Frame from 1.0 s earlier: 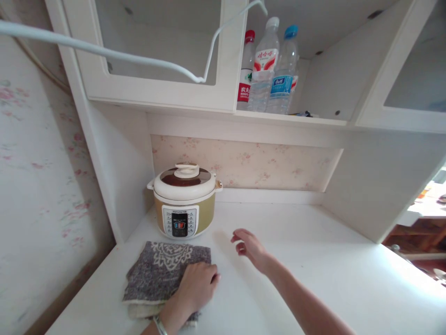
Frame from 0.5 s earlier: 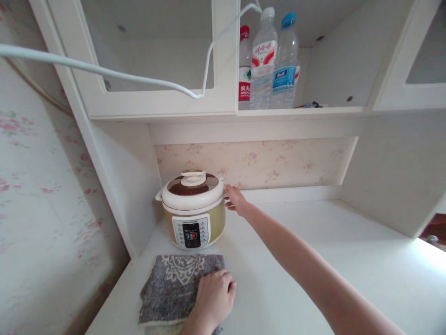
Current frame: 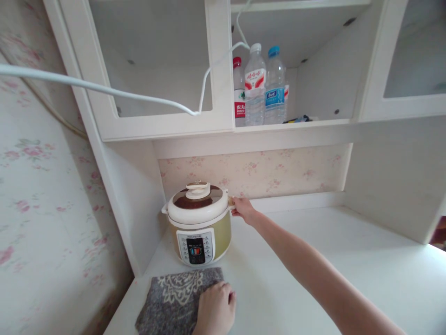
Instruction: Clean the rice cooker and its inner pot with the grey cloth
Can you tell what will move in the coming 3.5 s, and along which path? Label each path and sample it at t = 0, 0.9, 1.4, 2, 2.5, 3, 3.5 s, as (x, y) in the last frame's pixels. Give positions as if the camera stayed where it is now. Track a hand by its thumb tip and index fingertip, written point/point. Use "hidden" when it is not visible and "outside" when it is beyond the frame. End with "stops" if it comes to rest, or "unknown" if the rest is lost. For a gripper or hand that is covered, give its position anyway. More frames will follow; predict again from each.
gold and white rice cooker body: (201, 235) (262, 238) (263, 237) (261, 227) stops
white and brown rice cooker lid: (198, 201) (261, 200) (259, 199) (257, 193) (252, 199) (249, 195) (249, 197)
left hand: (232, 291)/(231, 299) (239, 250)/(230, 235) (238, 237)/(228, 228) (246, 239)/(234, 226) (244, 241)/(235, 229) stops
right hand: (231, 197)/(230, 202) (303, 201)/(303, 202) (289, 268)/(289, 250) (291, 258)/(289, 236) (266, 190)/(266, 192) (243, 182)/(243, 178) (241, 182)/(246, 180)

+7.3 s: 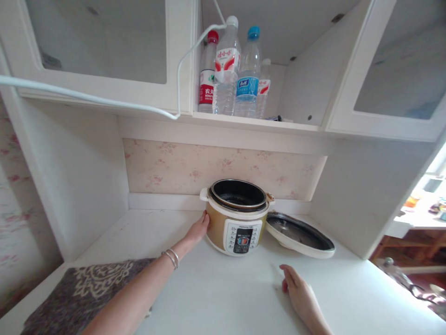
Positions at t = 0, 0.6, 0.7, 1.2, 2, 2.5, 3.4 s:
gold inner pot with black lining: (238, 195) (239, 195) (239, 195) (240, 193) (218, 170) (165, 191) (149, 231)
grey patterned cloth: (87, 296) (87, 296) (87, 296) (87, 296) (87, 296) (92, 309) (180, 319)
left hand: (209, 215)/(208, 211) (221, 189)/(213, 198) (223, 195)/(215, 194) (222, 189)/(220, 187) (189, 156)/(183, 158) (136, 179)/(126, 181) (119, 223)/(114, 226)
right hand: (286, 270)/(279, 270) (283, 274)/(276, 273) (284, 273)/(277, 273) (284, 272)/(277, 273) (282, 274)/(278, 273) outside/(71, 309) outside/(163, 317)

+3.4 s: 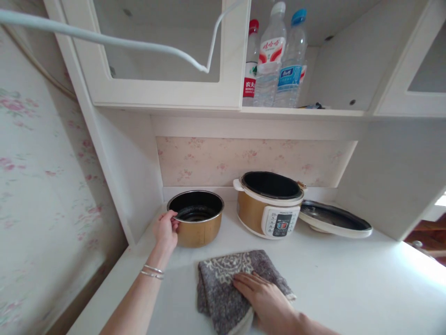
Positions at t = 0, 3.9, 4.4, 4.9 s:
grey patterned cloth: (237, 288) (184, 204) (194, 218) (185, 216)
right hand: (250, 306)/(229, 284) (191, 211)/(192, 213) (187, 205)/(188, 206) (191, 220)/(188, 217)

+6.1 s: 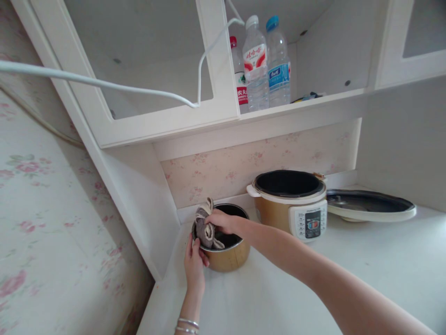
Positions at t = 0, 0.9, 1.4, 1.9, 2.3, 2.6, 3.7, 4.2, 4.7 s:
grey patterned cloth: hidden (282, 244) (256, 245) (261, 238) (260, 241) (262, 240) (267, 243) (261, 240) (262, 239)
left hand: (199, 239)/(193, 233) (200, 242)/(193, 234) (222, 247)/(218, 243) (195, 251)/(191, 242) (204, 253)/(204, 245) (213, 252)/(212, 245) (203, 252)/(201, 240) (217, 252)/(214, 244) (203, 245)/(204, 237)

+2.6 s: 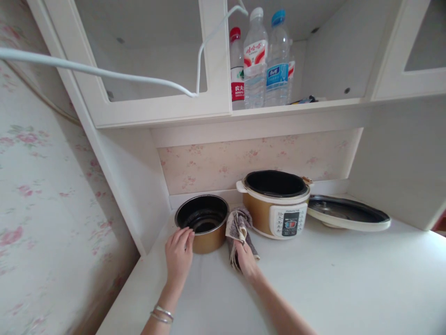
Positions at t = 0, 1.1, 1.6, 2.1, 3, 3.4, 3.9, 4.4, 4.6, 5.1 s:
grey patterned cloth: (240, 232) (245, 235) (240, 232) (241, 231) (244, 231) (244, 231) (245, 230) (246, 231) (243, 232) (218, 261)
left hand: (193, 236)/(193, 230) (184, 235)/(185, 225) (197, 236)/(196, 229) (186, 229)/(188, 222) (193, 230)/(194, 227) (186, 226)/(190, 220) (196, 225)/(201, 218) (205, 229)/(207, 223) (195, 222)/(197, 218) (191, 220)/(192, 219)
right hand: (237, 236)/(233, 232) (253, 229)/(247, 224) (230, 242)/(229, 228) unknown

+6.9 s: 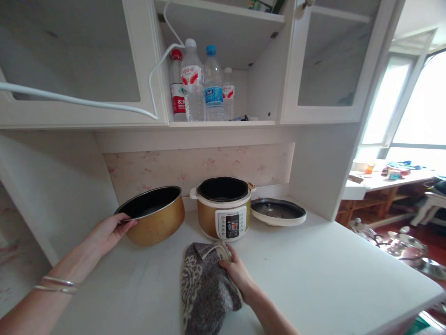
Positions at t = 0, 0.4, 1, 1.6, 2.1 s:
gold inner pot with black lining: (151, 216) (153, 227) (154, 233) stops
grey patterned cloth: (208, 287) (208, 283) (209, 282) (218, 281) (226, 259)
left hand: (130, 219)/(128, 215) (131, 226)/(128, 223) (134, 236)/(130, 233) (140, 248)/(132, 227) (217, 242)/(224, 232)
right hand: (221, 263)/(223, 244) (222, 263)/(224, 244) (222, 265)/(225, 242) (231, 250)/(223, 238) (243, 240)/(228, 237)

